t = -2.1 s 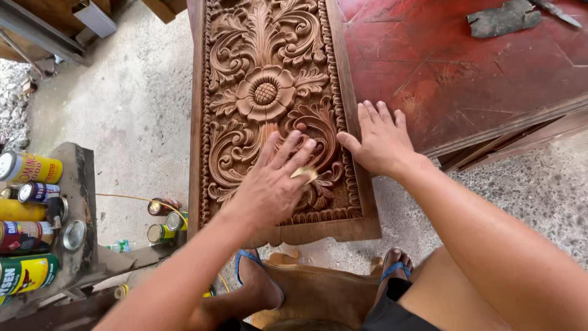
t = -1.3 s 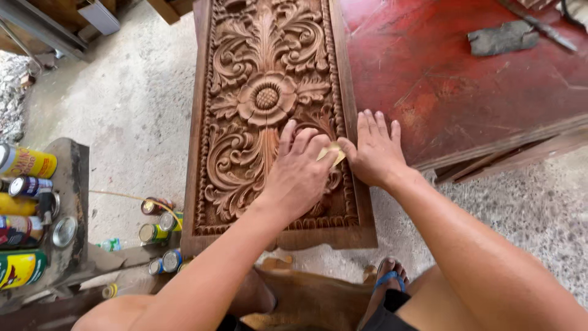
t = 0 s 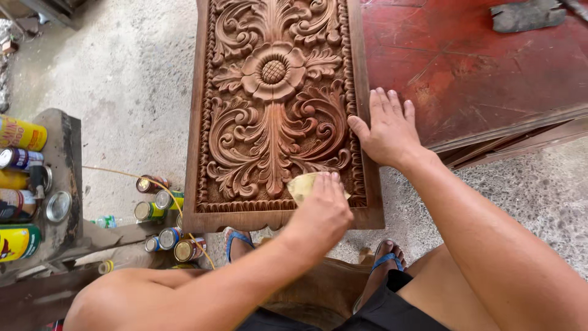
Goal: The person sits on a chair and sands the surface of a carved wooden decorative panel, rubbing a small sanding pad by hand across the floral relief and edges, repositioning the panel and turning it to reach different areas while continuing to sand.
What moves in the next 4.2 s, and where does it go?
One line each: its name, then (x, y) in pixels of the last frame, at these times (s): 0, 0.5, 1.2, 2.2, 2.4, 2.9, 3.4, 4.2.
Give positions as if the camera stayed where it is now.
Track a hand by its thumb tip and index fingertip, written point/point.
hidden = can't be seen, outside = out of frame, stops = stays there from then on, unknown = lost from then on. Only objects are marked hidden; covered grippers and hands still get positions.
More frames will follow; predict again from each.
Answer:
small folded piece of sandpaper: (305, 187) (309, 158) (293, 183) (312, 160) (301, 129) (299, 158) (341, 144) (315, 152)
left hand: (336, 202)/(337, 175) (313, 169)/(326, 164) (319, 207)/(332, 184) (326, 184)/(331, 183) (332, 169)/(344, 164) (310, 164)/(320, 148) (338, 149)/(343, 135) (326, 164)/(327, 145)

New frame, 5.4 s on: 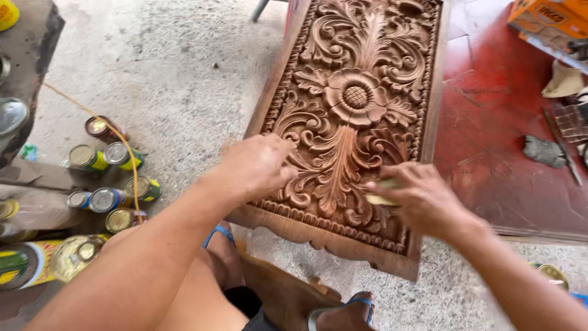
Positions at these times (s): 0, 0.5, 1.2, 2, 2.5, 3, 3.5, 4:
small folded piece of sandpaper: (381, 193) (378, 174) (393, 185) (405, 157) (386, 191) (385, 184) (384, 177) (392, 171)
left hand: (293, 176)/(288, 153) (269, 236)/(285, 169) (264, 232)/(280, 169) (264, 233)/(277, 170) (265, 232)/(278, 170) (265, 230)/(277, 171) (260, 234)/(277, 171) (262, 228)/(275, 171)
right hand: (399, 201)/(368, 185) (398, 192)/(365, 182) (405, 188)/(370, 179) (418, 171)/(395, 152) (410, 191)/(392, 174) (399, 181)/(389, 174) (398, 192)/(391, 168) (396, 186)/(380, 172)

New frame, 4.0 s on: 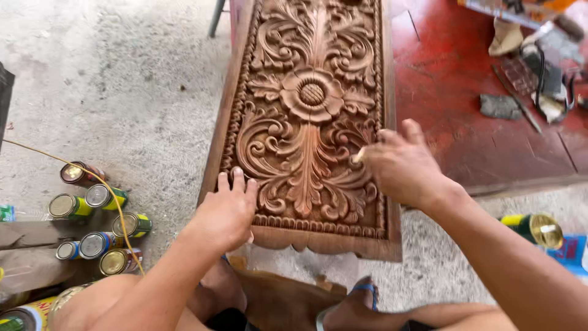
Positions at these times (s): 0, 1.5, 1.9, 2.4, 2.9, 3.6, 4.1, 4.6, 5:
small folded piece of sandpaper: (359, 156) (355, 163) (359, 141) (378, 171) (346, 201) (295, 248) (287, 180) (291, 152) (294, 128)
left hand: (246, 239)/(248, 181) (250, 240)/(249, 177) (245, 240)/(245, 180) (241, 223)/(244, 175) (240, 239)/(244, 180) (294, 260)/(292, 232) (278, 180)/(276, 176) (275, 162)/(285, 144) (295, 150)/(302, 133)
right hand: (365, 171)/(349, 160) (372, 173)/(328, 166) (381, 158)/(347, 153) (351, 176)/(353, 164) (368, 168)/(354, 155) (316, 228)/(307, 246) (334, 139)/(347, 113) (331, 146)/(342, 121) (333, 146)/(343, 120)

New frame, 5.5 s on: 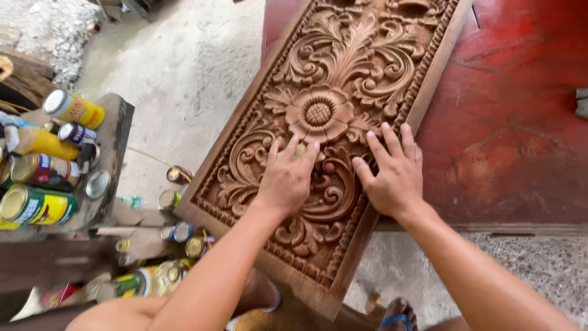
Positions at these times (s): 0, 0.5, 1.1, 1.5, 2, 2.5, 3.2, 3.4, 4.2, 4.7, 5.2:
small folded piece of sandpaper: (314, 154) (311, 165) (308, 179) (303, 171) (298, 161) (306, 174) (321, 166) (302, 150) (292, 170) (330, 161) (310, 174)
left hand: (302, 166)/(312, 142) (311, 172)/(316, 159) (305, 192)/(323, 188) (294, 137)/(293, 141) (322, 177)/(330, 157) (330, 195)/(341, 170) (320, 184)/(338, 177) (302, 173)/(319, 173) (308, 194)/(321, 193) (310, 153)/(313, 144) unknown
right hand: (357, 161)/(373, 132) (354, 160)/(369, 131) (357, 159)/(373, 129) (361, 157)/(377, 128) (357, 155)/(373, 125) (351, 156)/(370, 123) (351, 156)/(369, 125) (352, 156)/(370, 125) (351, 154)/(368, 122) (353, 148)/(336, 140) (324, 179)/(317, 163)

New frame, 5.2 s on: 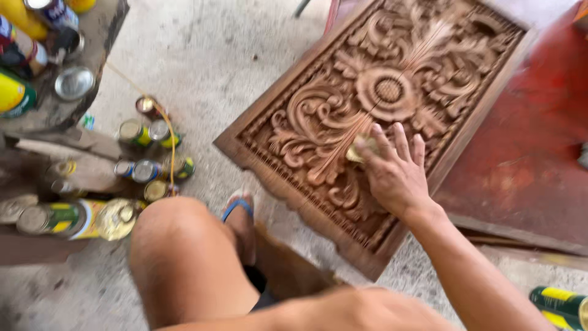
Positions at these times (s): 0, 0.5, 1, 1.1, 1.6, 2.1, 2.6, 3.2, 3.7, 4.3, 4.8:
small folded piece of sandpaper: (362, 149) (368, 156) (381, 167) (389, 170) (379, 128) (337, 173) hidden hidden (341, 169) (338, 160) (336, 173)
carved wooden floral panel: (388, 90) (388, 90) (389, 93) (389, 93) (387, 92) (389, 92) (390, 90) (389, 90) (389, 91) (400, 95) (389, 94)
right hand: (378, 157)/(370, 141) (365, 170)/(361, 156) (382, 181)/(366, 159) (385, 170)/(371, 151) (369, 162)/(360, 144) (350, 177)/(343, 161) (362, 175)/(347, 158) (377, 165)/(357, 148) (354, 176)/(353, 156) (405, 170)/(410, 158) (383, 166)/(399, 140)

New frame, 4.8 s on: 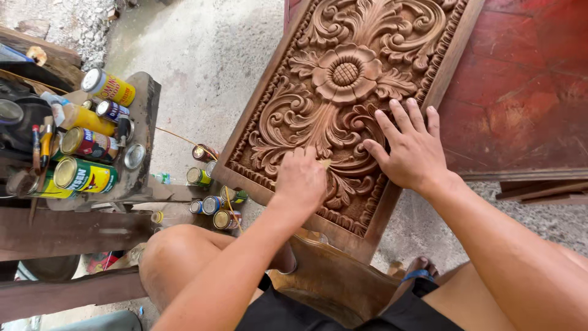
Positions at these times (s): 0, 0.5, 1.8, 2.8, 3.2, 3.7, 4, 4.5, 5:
small folded piece of sandpaper: (323, 165) hidden (305, 175) (314, 149) (291, 172) (296, 159) (277, 153) (287, 164) (373, 199)
carved wooden floral panel: (345, 74) (346, 73) (346, 73) (345, 71) (343, 71) (344, 73) (344, 73) (345, 72) (325, 76)
left hand: (312, 164)/(309, 162) (322, 151)/(325, 146) (324, 170)/(327, 142) (340, 149)/(336, 133) (312, 167)/(316, 149) (296, 165)/(303, 157) (295, 160)/(301, 152) (301, 177)/(308, 162) (353, 189)/(357, 176)
right hand: (369, 143)/(381, 111) (367, 141)/(381, 108) (373, 140)/(386, 108) (374, 139)/(386, 108) (372, 139)/(384, 107) (377, 141)/(388, 108) (376, 141)/(386, 109) (378, 140)/(389, 108) (385, 190)/(364, 183)

